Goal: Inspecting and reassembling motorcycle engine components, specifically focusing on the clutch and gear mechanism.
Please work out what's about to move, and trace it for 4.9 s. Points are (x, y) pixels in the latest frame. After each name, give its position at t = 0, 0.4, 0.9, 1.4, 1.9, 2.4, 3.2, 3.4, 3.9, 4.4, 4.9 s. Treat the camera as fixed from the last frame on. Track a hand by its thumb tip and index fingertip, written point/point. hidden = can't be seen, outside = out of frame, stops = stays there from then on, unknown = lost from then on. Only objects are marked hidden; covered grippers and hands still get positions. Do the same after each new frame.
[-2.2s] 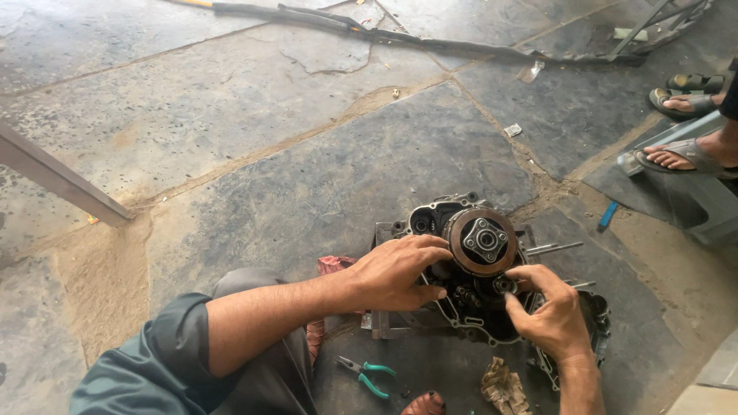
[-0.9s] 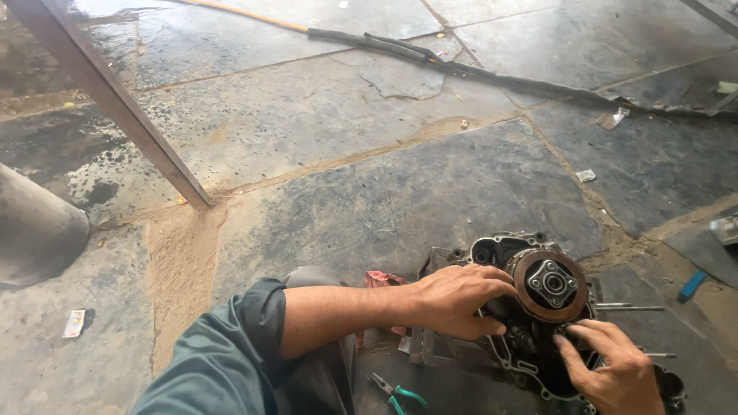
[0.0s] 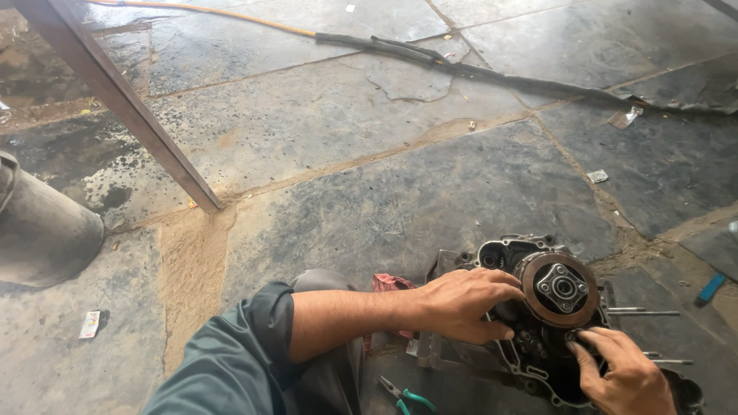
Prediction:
right hand: (573, 349)/(584, 335) (575, 353)/(584, 335) (572, 354)/(582, 333) (577, 354)/(579, 338) (574, 356)/(571, 344) (577, 356)/(576, 336) (578, 356)/(577, 338) (568, 347)/(575, 336) (578, 355)/(580, 332) stops

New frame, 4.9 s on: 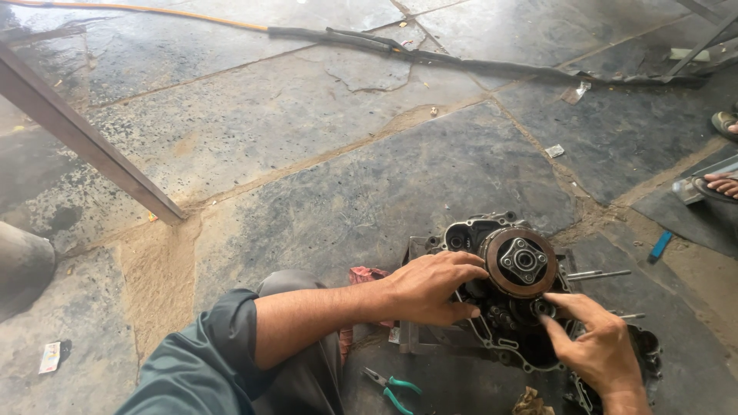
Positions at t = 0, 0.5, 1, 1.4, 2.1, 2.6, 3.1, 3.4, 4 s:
right hand: (546, 322)/(548, 297) (540, 322)/(548, 296) (541, 321)/(546, 296) (546, 326)/(547, 297) (542, 327)/(549, 299) (537, 319)/(543, 297) (541, 327)/(546, 302) (540, 326)/(545, 301) (526, 316)/(544, 299)

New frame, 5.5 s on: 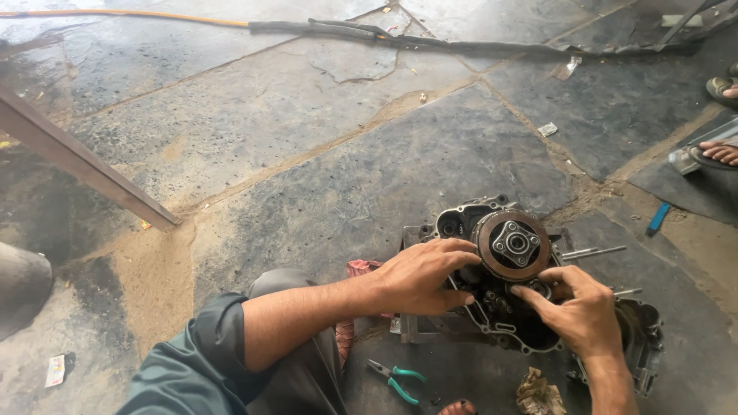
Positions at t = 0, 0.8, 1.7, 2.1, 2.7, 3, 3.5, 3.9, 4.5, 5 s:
right hand: (521, 292)/(541, 276) (529, 295)/(546, 279) (531, 290)/(548, 276) (531, 296)/(548, 277) (535, 300)/(547, 279) (531, 293)/(546, 277) (544, 305)/(549, 283) (545, 304)/(548, 281) (542, 296)/(549, 279) (539, 288)/(550, 277)

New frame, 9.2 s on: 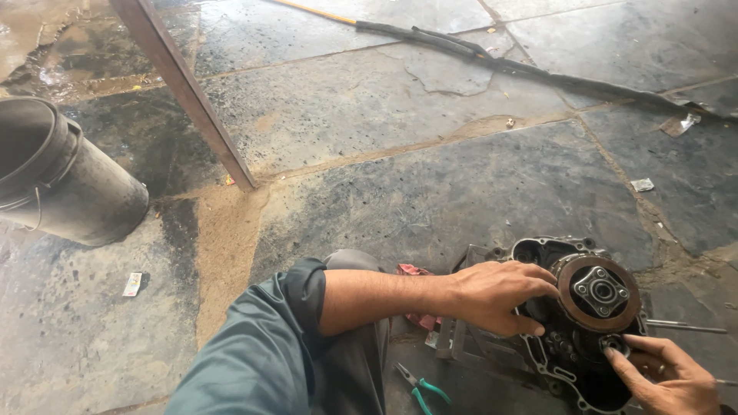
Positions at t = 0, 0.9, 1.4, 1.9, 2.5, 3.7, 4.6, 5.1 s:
small round metal shaft nut: (615, 345) (619, 342) (617, 347) (617, 348) (616, 347) (655, 386) stops
left hand: (536, 333)/(556, 293) (538, 333)/(555, 294) (540, 337)/(560, 297) (540, 336)/(558, 295) (540, 335)/(558, 295) (550, 337)/(570, 293) (410, 245)/(399, 248) (438, 268)/(443, 235)
right hand: (616, 359)/(629, 343) (620, 339)/(624, 337) (608, 356)/(624, 342) (610, 356)/(625, 343) (615, 359)/(627, 341) (697, 367)/(711, 359) outside outside

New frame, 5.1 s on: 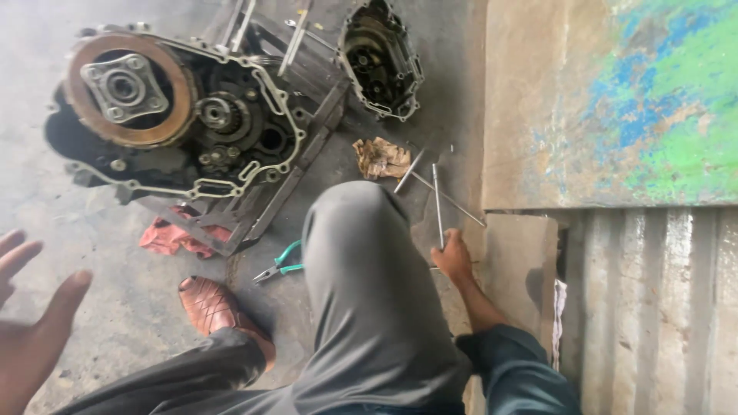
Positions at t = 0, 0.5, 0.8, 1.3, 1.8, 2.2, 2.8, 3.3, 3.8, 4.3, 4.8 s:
long steel T-handle socket wrench: (439, 213) (555, 195) (354, 188) (114, 220) (73, 89) outside outside (28, 165) (79, 109) (64, 98) (45, 108)
left hand: (84, 277)/(30, 258) (192, 152)/(119, 75) (222, 162)/(112, 47) (233, 156)/(145, 58) (251, 151)/(173, 54) (242, 148)/(173, 53) (239, 160)/(187, 62) (223, 162)/(154, 68) (148, 149)/(118, 123) (135, 132)/(110, 104) (139, 121)/(101, 102)
right hand: (438, 247)/(450, 232) (583, 213)/(562, 222) (457, 218)/(480, 218) (204, 200)/(253, 185) outside outside/(22, 21) outside outside/(111, 98) outside/(20, 67) (9, 107)/(10, 78) outside

